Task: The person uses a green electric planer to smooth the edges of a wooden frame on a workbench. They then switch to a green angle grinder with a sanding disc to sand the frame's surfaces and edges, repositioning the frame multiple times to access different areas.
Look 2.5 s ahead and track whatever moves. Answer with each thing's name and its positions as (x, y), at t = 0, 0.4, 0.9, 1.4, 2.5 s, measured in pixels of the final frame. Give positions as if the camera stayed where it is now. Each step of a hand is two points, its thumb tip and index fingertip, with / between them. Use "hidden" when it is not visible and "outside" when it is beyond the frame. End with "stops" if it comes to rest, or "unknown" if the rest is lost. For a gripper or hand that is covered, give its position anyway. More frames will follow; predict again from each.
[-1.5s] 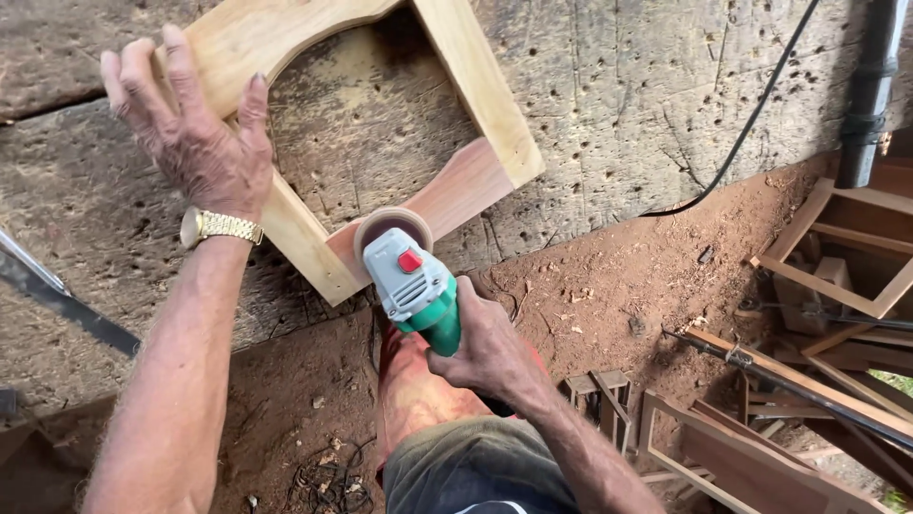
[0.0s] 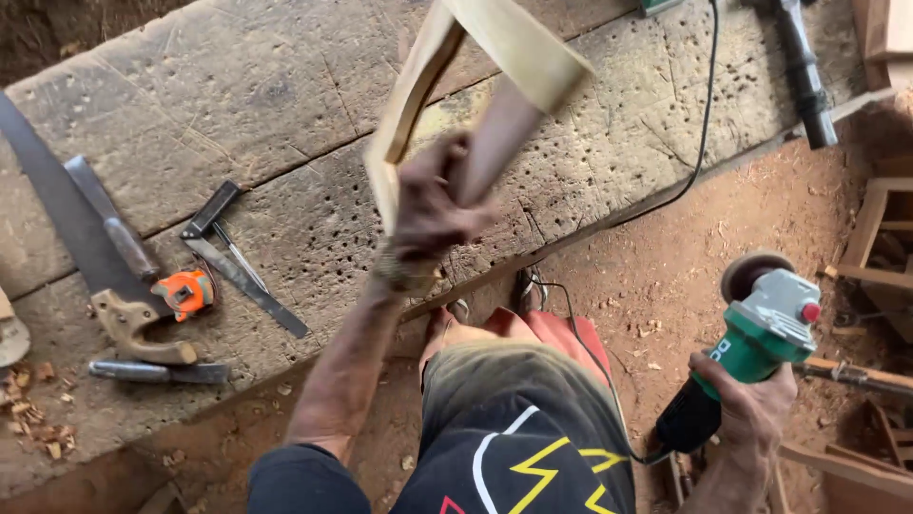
square wooden frame: (471, 121) (403, 156) (406, 170) stops
green angle grinder: (742, 350) (725, 339) (683, 326) (699, 327) (643, 178)
left hand: (500, 204)/(472, 138) (341, 184)/(345, 169) (367, 206)/(327, 216) (488, 241)/(473, 183) (611, 305)/(592, 250)
right hand: (699, 359)/(739, 335) (680, 349)/(722, 321) (641, 340)/(681, 309) (656, 337)/(699, 308) (638, 193)/(613, 162)

